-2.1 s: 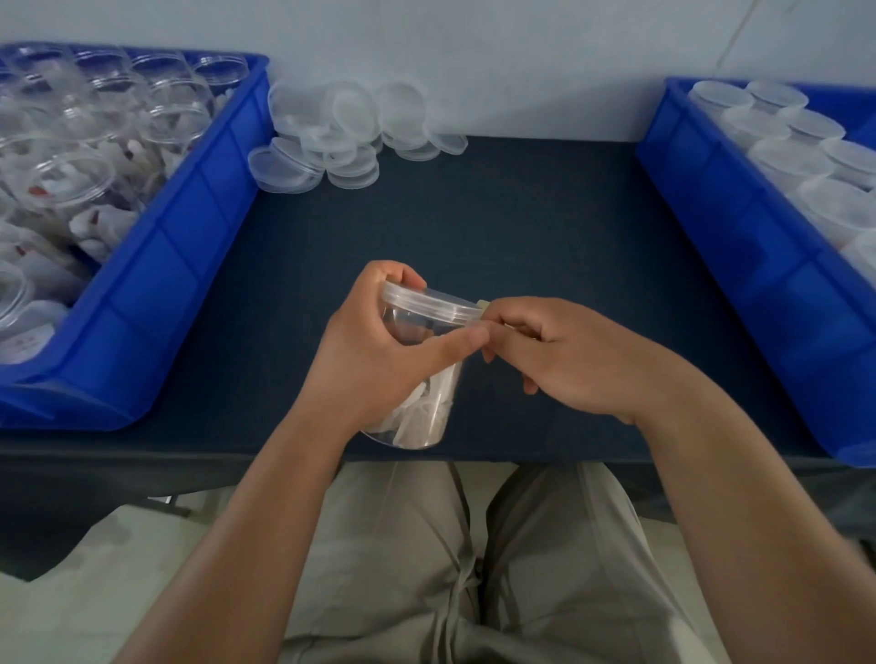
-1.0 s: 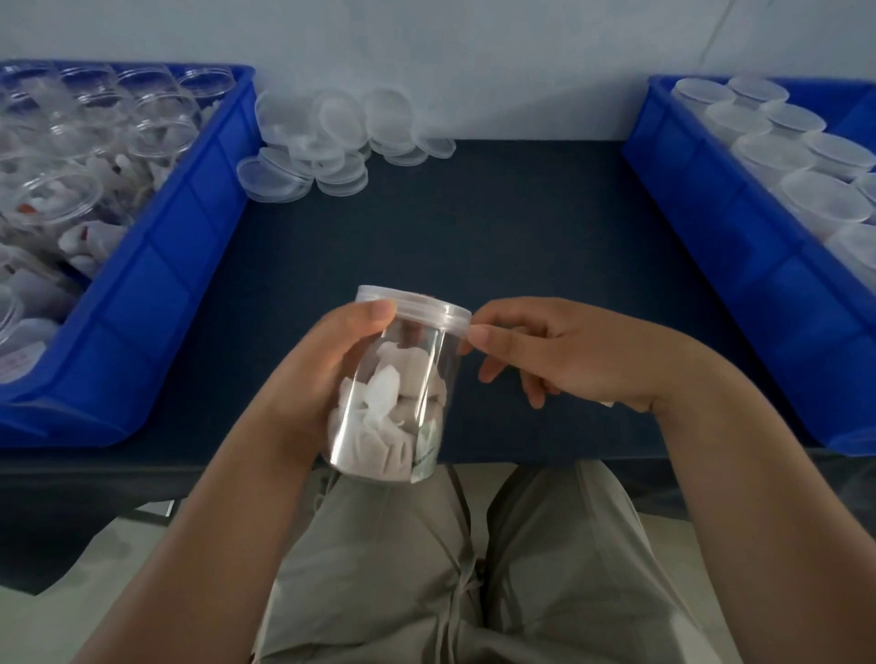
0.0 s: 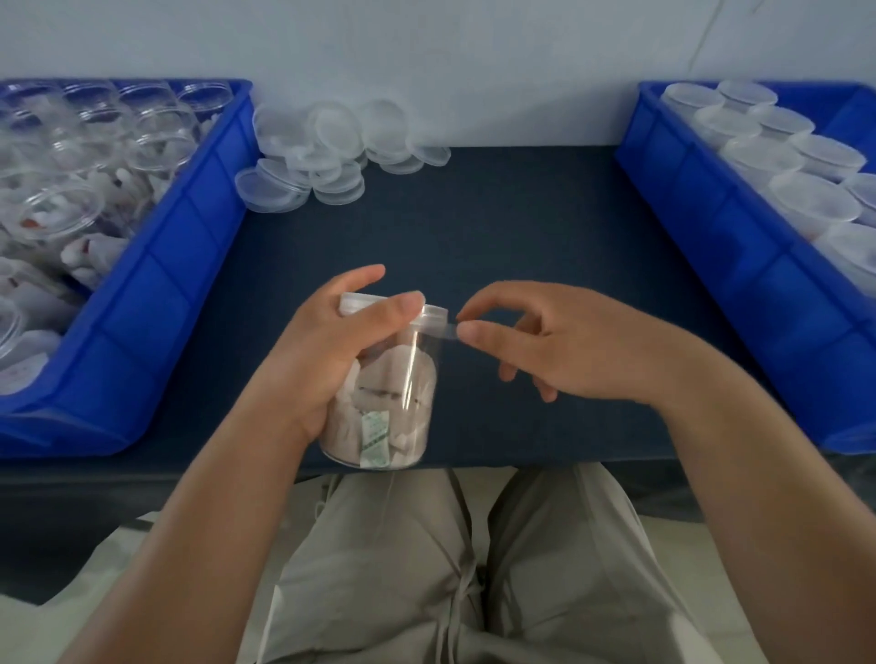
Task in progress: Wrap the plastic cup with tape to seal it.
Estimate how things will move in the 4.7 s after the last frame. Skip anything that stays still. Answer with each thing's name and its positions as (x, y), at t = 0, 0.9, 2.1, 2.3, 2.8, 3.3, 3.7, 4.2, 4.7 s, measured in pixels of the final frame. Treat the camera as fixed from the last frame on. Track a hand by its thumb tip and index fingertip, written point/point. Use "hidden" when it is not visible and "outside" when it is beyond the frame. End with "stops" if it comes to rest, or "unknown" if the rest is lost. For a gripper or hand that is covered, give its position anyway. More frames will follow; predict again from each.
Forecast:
clear lidded cup of white sachets with a green packet: (386, 383) (392, 375) (364, 379) (368, 398) (392, 406) (362, 420) (388, 394) (376, 374) (368, 397)
yellowish tape roll: (511, 329) (505, 328) (481, 341) (494, 323) (492, 333) (468, 331) (473, 322) (464, 327) (466, 319)
left hand: (426, 302)/(390, 265) (427, 299)/(381, 251) (401, 300)/(368, 260) (375, 302)/(404, 300) (390, 314)/(395, 290) (357, 348)/(406, 323) (356, 308)/(384, 293) (406, 323)/(346, 251) (383, 328)/(375, 277)
right hand: (454, 318)/(447, 324) (437, 310)/(441, 324) (453, 330)/(433, 326) (467, 328)/(447, 332) (447, 327)/(441, 341) (451, 338)/(431, 347) (445, 324)/(435, 347) (426, 320)/(423, 343) (441, 327)/(423, 335)

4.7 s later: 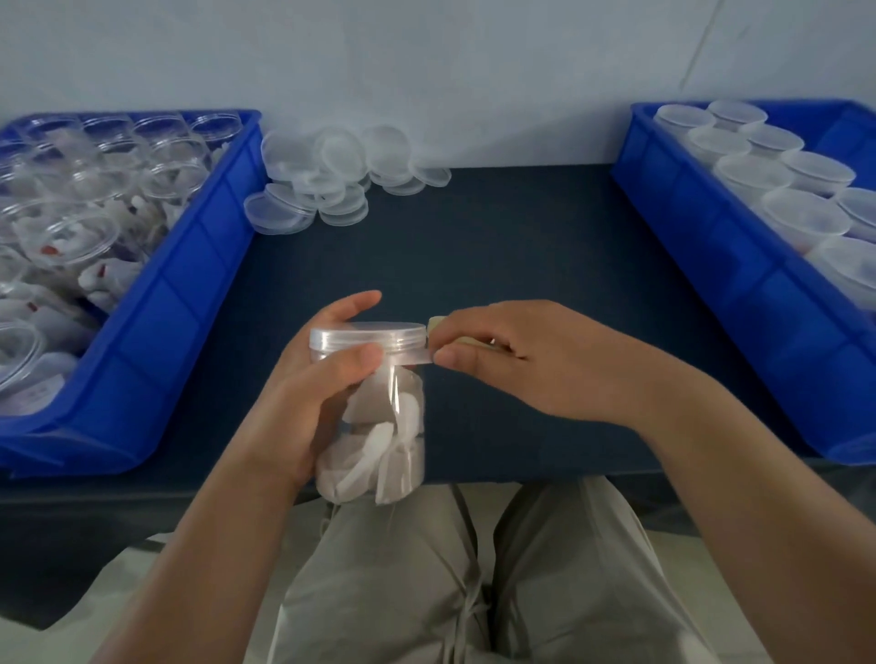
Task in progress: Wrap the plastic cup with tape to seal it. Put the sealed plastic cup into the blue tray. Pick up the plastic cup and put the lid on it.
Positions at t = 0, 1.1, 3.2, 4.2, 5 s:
yellowish tape roll: (465, 337) (555, 338) hidden (518, 347) (518, 347)
left hand: (385, 347)/(377, 297) (366, 358)/(361, 303) unknown
right hand: (441, 345)/(424, 353) (499, 362)/(495, 359) unknown

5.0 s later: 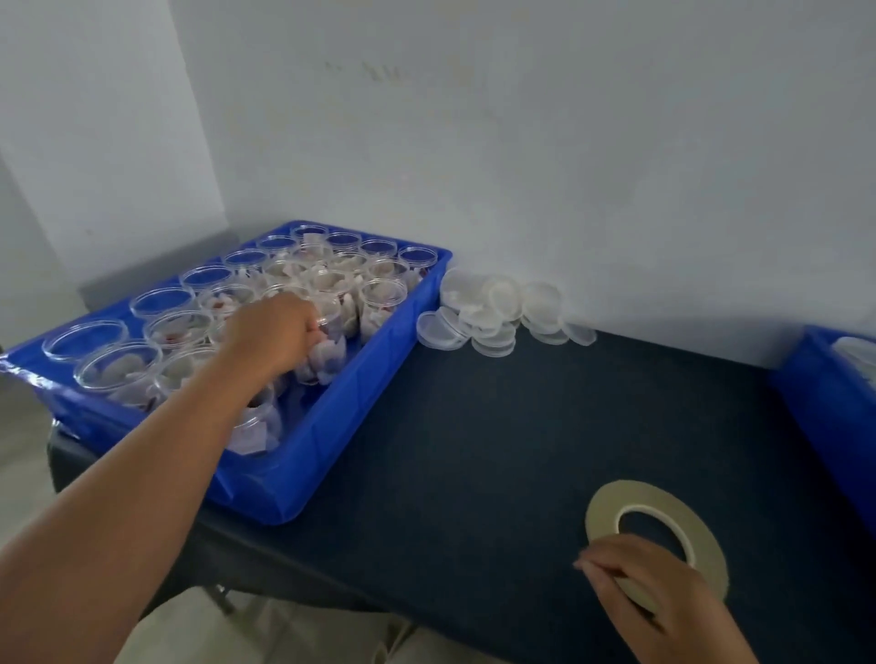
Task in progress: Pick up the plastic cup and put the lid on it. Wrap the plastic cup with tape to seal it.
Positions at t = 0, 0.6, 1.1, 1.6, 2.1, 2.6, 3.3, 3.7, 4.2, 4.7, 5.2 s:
yellowish tape roll: (656, 545) (656, 545) (656, 545) (656, 545) (656, 545) (656, 545) (656, 545) (656, 545) (656, 545) (653, 544) (731, 542)
clear cup of white sachets with red tags: (318, 342) (488, 432) (521, 448) (535, 461) (521, 471) (535, 579) (589, 570) (582, 583) (556, 556) (556, 521) (570, 508)
translucent round plastic lid: hidden hidden (520, 302) (536, 416) (516, 440) (556, 525) (598, 531) (584, 547) (552, 522) (555, 489) (563, 481)
left hand: (319, 333)/(305, 339) (497, 472)/(478, 454) (567, 505)/(533, 436) (578, 449)/(549, 362) (566, 480)/(544, 399) (555, 588)/(590, 473) (665, 637)/(623, 485) (626, 639)/(616, 511) (593, 596)/(573, 476) (584, 560)/(571, 438) (712, 566)/(662, 479)
right hand: (589, 581)/(579, 575) (480, 344)/(472, 340) (530, 314)/(523, 284) (595, 429)/(580, 400) (473, 495)/(515, 442) (507, 621)/(540, 506) (529, 617)/(558, 517) (529, 587)/(562, 511) (505, 595)/(554, 515) (645, 609)/(644, 552) (713, 603)/(720, 567)

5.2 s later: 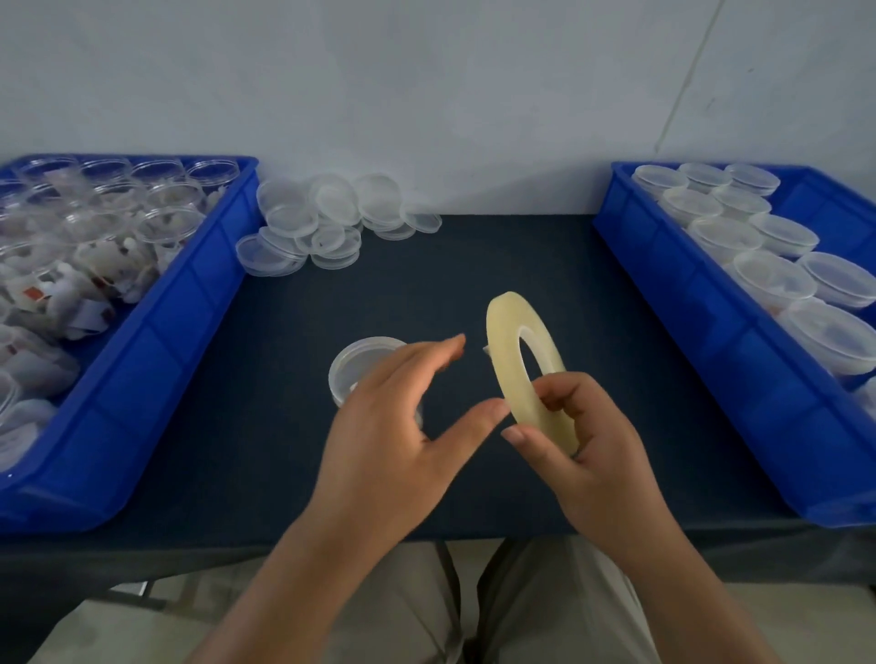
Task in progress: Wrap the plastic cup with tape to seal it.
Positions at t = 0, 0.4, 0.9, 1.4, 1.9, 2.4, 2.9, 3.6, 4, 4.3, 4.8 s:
yellowish tape roll: (531, 372) (521, 402) (506, 447) (506, 407) (473, 400) (460, 398) (460, 394) (461, 402) (476, 401) (481, 403) (489, 407)
clear cup of white sachets with red tags: (372, 390) (372, 390) (372, 390) (372, 390) (393, 457) (396, 474) (397, 475) (395, 479) (379, 471) (384, 471) (397, 449)
translucent round plastic lid: (371, 368) (371, 368) (371, 368) (371, 368) (396, 389) (402, 406) (400, 405) (402, 408) (392, 394) (395, 394) (404, 381)
left hand: (501, 400)/(464, 337) (471, 376)/(478, 370) (466, 408)/(470, 412) (382, 445)/(324, 385) (394, 392)/(381, 353) (429, 411)/(401, 386) (427, 410)/(396, 385) (410, 404)/(400, 397) (385, 387)/(394, 379) (377, 389)/(410, 388) (408, 371)/(387, 323)
right hand: (510, 431)/(523, 398) (483, 474)/(511, 434) (488, 469)/(471, 407) (486, 429)/(469, 448) (449, 406)/(461, 443) (442, 402)/(463, 449) (442, 397)/(462, 441) (436, 403)/(453, 440) (466, 402)/(447, 409) (445, 405)/(429, 417) (447, 394)/(441, 409)

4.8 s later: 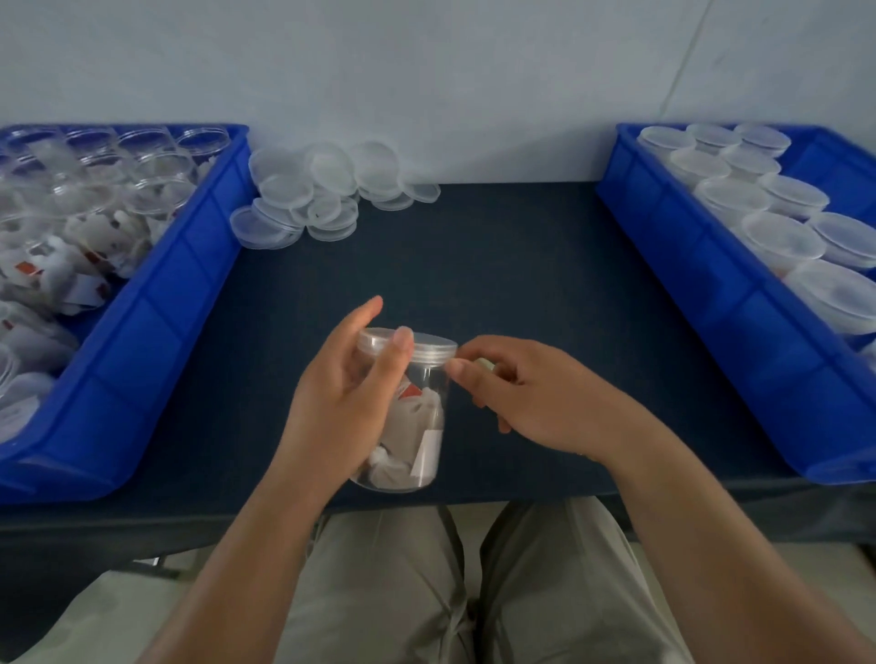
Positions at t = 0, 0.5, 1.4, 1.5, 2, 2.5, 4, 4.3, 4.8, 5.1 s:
yellowish tape roll: (493, 370) (493, 369) (509, 394) (485, 382) (484, 376) (484, 371) (472, 374) (464, 370) (463, 385) (514, 359)
clear cup of white sachets with red tags: (401, 411) (373, 416) (378, 423) (377, 421) (377, 432) (394, 422) (357, 438) (366, 448) (367, 430) (362, 417)
translucent round plastic lid: (407, 344) (384, 348) (390, 352) (389, 348) (393, 355) (395, 352) (357, 361) (367, 371) (367, 368) (365, 360)
left hand: (410, 333)/(387, 288) (419, 333)/(380, 287) (440, 350)/(380, 285) (431, 339)/(382, 284) (376, 321)/(414, 352) (434, 368)/(389, 301) (379, 384)/(358, 303) (376, 383)/(399, 350) (426, 399)/(361, 305) (417, 384)/(371, 316)
right hand: (450, 357)/(443, 374) (462, 378)/(450, 378) (431, 373)/(430, 383) (438, 380)/(431, 379) (452, 364)/(436, 376) (449, 360)/(441, 380) (440, 389)/(428, 370) (432, 382)/(415, 390) (427, 389)/(421, 411) (453, 351)/(445, 358)

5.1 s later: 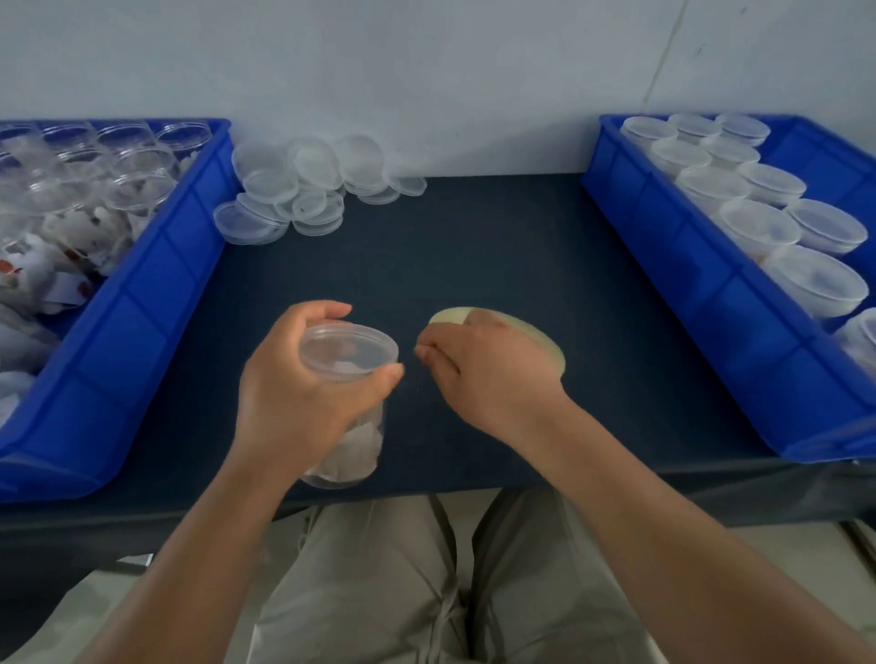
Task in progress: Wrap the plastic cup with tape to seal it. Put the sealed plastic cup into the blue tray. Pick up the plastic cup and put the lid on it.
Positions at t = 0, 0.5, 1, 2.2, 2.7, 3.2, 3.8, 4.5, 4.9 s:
clear cup of white sachets with red tags: (345, 405) (346, 421) (355, 417) (763, 207) outside hidden hidden hidden hidden
translucent round plastic lid: (348, 349) (335, 356) (348, 352) (875, 134) outside hidden hidden hidden hidden
clear cup of sachets with a white label: (8, 397) (8, 397) (8, 397) hidden hidden hidden outside outside (289, 313)
left hand: (400, 373)/(353, 307) (370, 372)/(333, 305) (392, 374)/(345, 292) (393, 218)/(402, 191) (320, 334)/(347, 320) (25, 279)/(56, 296) (74, 313)/(68, 304) outside (359, 336)/(359, 248)
right hand: (438, 341)/(430, 348) (466, 376)/(451, 358) (419, 348)/(412, 296) outside/(865, 39) (847, 275)/(874, 236) (786, 252)/(777, 245) (397, 359)/(391, 360) (381, 363)/(363, 360) (363, 278)/(343, 254)

